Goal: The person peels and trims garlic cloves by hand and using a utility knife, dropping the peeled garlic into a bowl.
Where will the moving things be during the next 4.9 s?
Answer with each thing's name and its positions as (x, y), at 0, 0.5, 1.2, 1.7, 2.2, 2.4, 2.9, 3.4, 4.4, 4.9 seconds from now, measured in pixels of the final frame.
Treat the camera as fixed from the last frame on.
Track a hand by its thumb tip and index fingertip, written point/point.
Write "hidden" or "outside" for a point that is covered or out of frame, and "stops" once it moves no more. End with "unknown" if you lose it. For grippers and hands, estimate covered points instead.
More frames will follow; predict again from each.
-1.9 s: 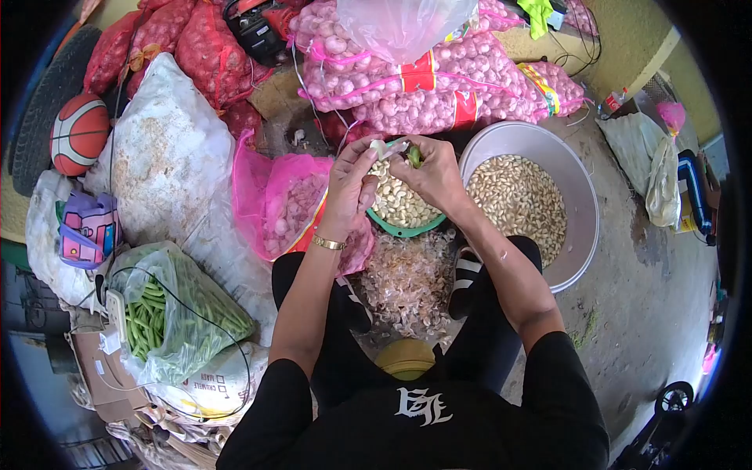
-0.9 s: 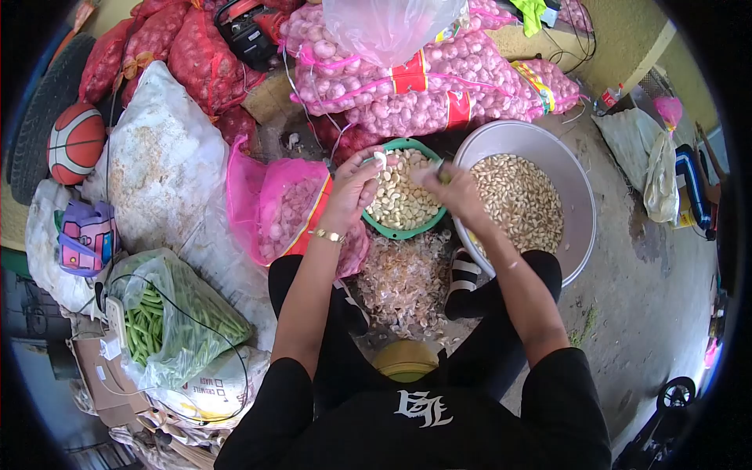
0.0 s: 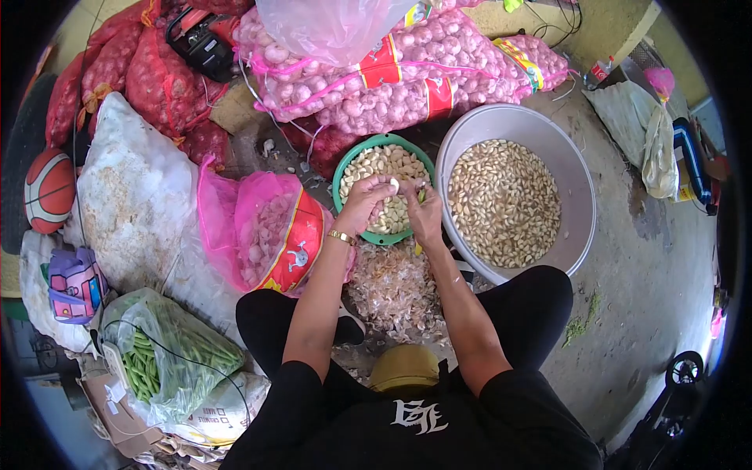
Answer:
yellow-green utility knife: (422, 196) (419, 242) (363, 219) (375, 200) (382, 213) (382, 204) (381, 205) (374, 210) (370, 236) (411, 268)
garlic clove: hidden hidden (324, 211) (334, 196) (342, 194) (350, 191) (347, 194) (349, 205) (341, 228) (311, 207)
left hand: (393, 187)/(396, 182) (363, 164)/(381, 173) (296, 180)/(315, 163) (322, 196)/(333, 188) (325, 198)/(331, 180) (333, 198)/(339, 182) (341, 202)/(345, 189) (341, 205)/(340, 193) (335, 227)/(331, 216) (309, 216)/(310, 187)
right hand: (405, 186)/(406, 184) (402, 242)/(410, 236) (329, 226)/(339, 204) (348, 208)/(361, 181) (352, 208)/(363, 194) (357, 205)/(374, 194) (359, 197)/(373, 194) (354, 210)/(363, 204) (354, 245)/(366, 245) (389, 278)/(387, 267)

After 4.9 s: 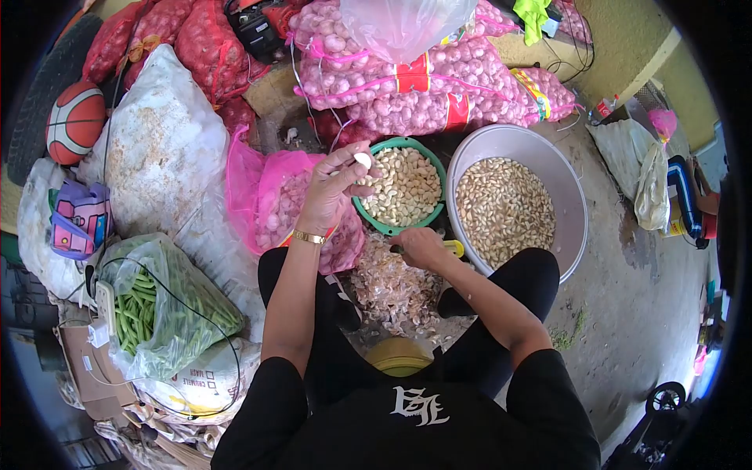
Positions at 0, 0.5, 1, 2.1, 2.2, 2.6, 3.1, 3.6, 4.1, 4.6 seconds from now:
yellow-green utility knife: (423, 248) (415, 217) (425, 177) (422, 163) (424, 168) (415, 165) (414, 164) (414, 169) (408, 169) (406, 194)
garlic clove: (363, 160) (370, 164) (388, 160) (384, 158) (388, 158) (388, 164) (388, 165) (391, 166) (386, 169) (362, 159)
left hand: (361, 166)/(364, 144) (365, 171)/(368, 155) (378, 168)/(382, 151) (372, 162)/(381, 151) (375, 162)/(384, 151) (375, 163)/(387, 154) (374, 163)/(385, 155) (376, 164)/(385, 155) (379, 168)/(389, 158) (352, 158)/(361, 148)
right hand: (402, 255)/(401, 245) (383, 232)/(384, 218) (394, 164)/(391, 162) (405, 156)/(407, 157) (402, 161)/(408, 153) (394, 168)/(403, 160) (394, 166)/(404, 160) (394, 167)/(401, 171) (397, 171)/(405, 167) (387, 203)/(400, 191)

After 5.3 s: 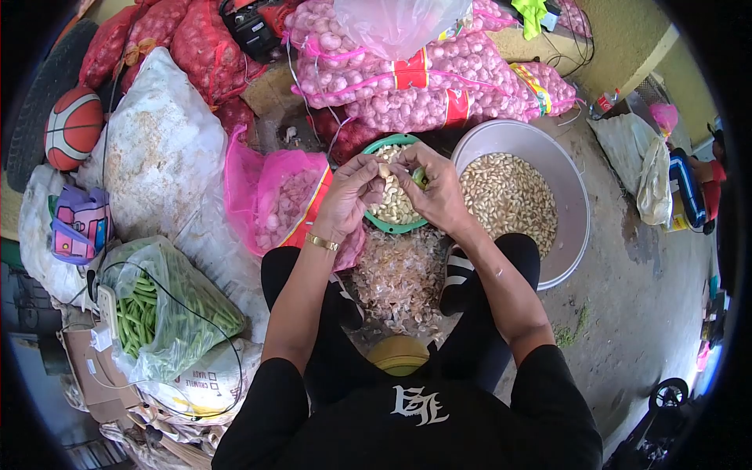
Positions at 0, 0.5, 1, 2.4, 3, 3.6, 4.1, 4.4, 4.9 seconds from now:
yellow-green utility knife: (418, 177) (408, 206) (410, 250) (402, 163) (400, 169) (407, 164) (405, 171) stops
garlic clove: (384, 169) (361, 151) hidden hidden hidden hidden hidden hidden hidden
garlic clove: hidden hidden hidden (365, 162) (370, 157) (380, 163) (384, 165) (386, 171) (384, 178)
left hand: (371, 163)/(379, 159) (349, 149)/(361, 149) (381, 153)/(383, 154) (361, 162)/(363, 146) (367, 161)/(369, 146) (378, 169)/(381, 155) (380, 173)/(383, 162) (385, 175)/(386, 171) (388, 185)/(389, 173)
right hand: (397, 171)/(402, 165) (396, 215)/(399, 208) (410, 264)/(414, 246) (374, 164)/(376, 162) (381, 169)/(387, 159) (389, 165)/(399, 159) (385, 168)/(387, 169) (392, 170)/(402, 171) (391, 174)/(398, 177)

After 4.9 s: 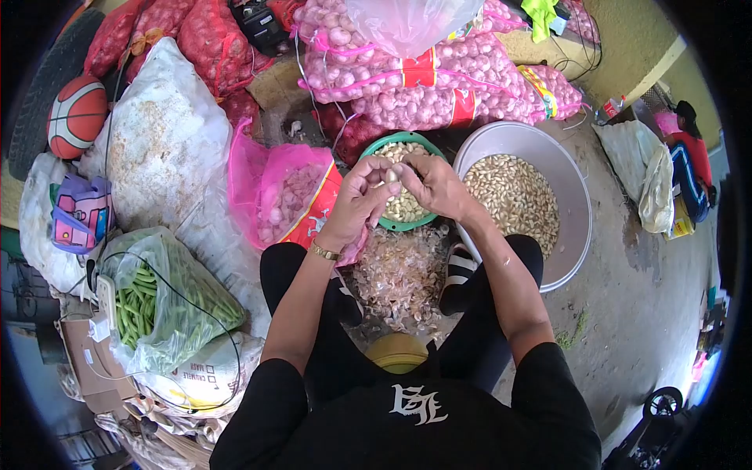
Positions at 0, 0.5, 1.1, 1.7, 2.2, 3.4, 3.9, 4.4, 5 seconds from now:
yellow-green utility knife: (415, 172) (412, 183) (409, 196) (411, 245) (426, 181) (420, 170) (415, 168) (418, 165) (421, 160)
garlic clove: (391, 175) (383, 170) (376, 163) (367, 152) (386, 160) (389, 156) (390, 158) (385, 157) (391, 158)
left hand: (395, 182)/(396, 170) (381, 173)/(380, 161) (371, 162)/(372, 157) (357, 157)/(368, 140) (377, 166)/(383, 150) (384, 162)/(387, 147) (386, 162)/(388, 152) (379, 160)/(382, 151) (384, 162)/(389, 152)
right hand: (398, 172)/(405, 174) (394, 186)/(400, 186) (397, 197)/(409, 190) (395, 254)/(385, 245) (401, 175)/(403, 165) (401, 167)/(404, 163) (400, 164)/(408, 159) (394, 160)/(395, 162) (401, 158)/(402, 159)

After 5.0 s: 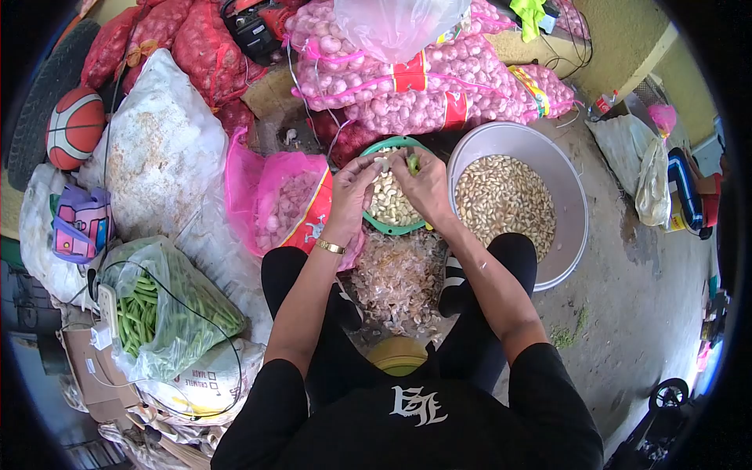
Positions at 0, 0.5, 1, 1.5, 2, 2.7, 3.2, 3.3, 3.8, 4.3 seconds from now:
yellow-green utility knife: (412, 163) (415, 206) (430, 217) (423, 179) (425, 170) (412, 254) (421, 270) (409, 225) (407, 179) (406, 177)
garlic clove: hidden hidden hidden hidden hidden hidden (354, 164) (362, 168) (373, 167) (385, 172)
left hand: (376, 166)/(381, 157) (372, 161)/(380, 147) (380, 160)/(393, 149) (382, 165)/(394, 158) (386, 171)/(395, 158) (389, 168)/(386, 156) (357, 174)/(356, 157) (358, 175)/(359, 158) (367, 172)/(366, 159) (374, 171)/(377, 163)
right hand: (393, 162)/(394, 163) (399, 208)/(408, 199) (404, 208)/(410, 207) (399, 167)/(401, 163) (400, 163)/(398, 167) (399, 261)/(411, 255) (386, 266)/(388, 264) (388, 226)/(391, 221) (382, 176)/(391, 161) (387, 176)/(392, 171)

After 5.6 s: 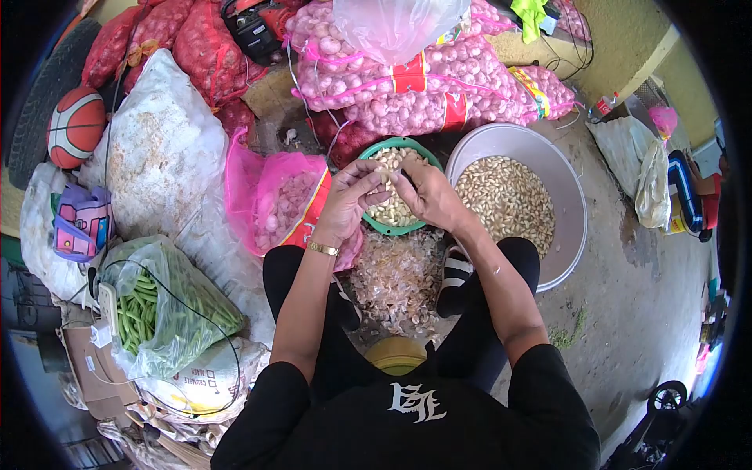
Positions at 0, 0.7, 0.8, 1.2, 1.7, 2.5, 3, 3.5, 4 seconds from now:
yellow-green utility knife: (409, 180) (416, 253) (411, 250) (391, 233) (423, 178) (422, 174) (399, 249) (396, 260) (397, 250)
garlic clove: (387, 174) (371, 165) (370, 168) (360, 168) (392, 166) (392, 168) hidden hidden hidden
left hand: (376, 175)/(380, 167) (363, 166)/(367, 159) (363, 168)/(366, 160) (355, 170)/(356, 161) (376, 166)/(382, 165) (386, 173)/(387, 165) (381, 170)/(379, 168) (383, 183)/(379, 178) (371, 206)/(369, 202)
right hand: (394, 179)/(402, 177) (393, 263)/(391, 252) (389, 259)/(388, 248) (377, 245)/(383, 227) (400, 168)/(394, 172) (401, 166)/(402, 164) (391, 253)/(395, 249) (394, 270)/(394, 259) (388, 259)/(392, 250)

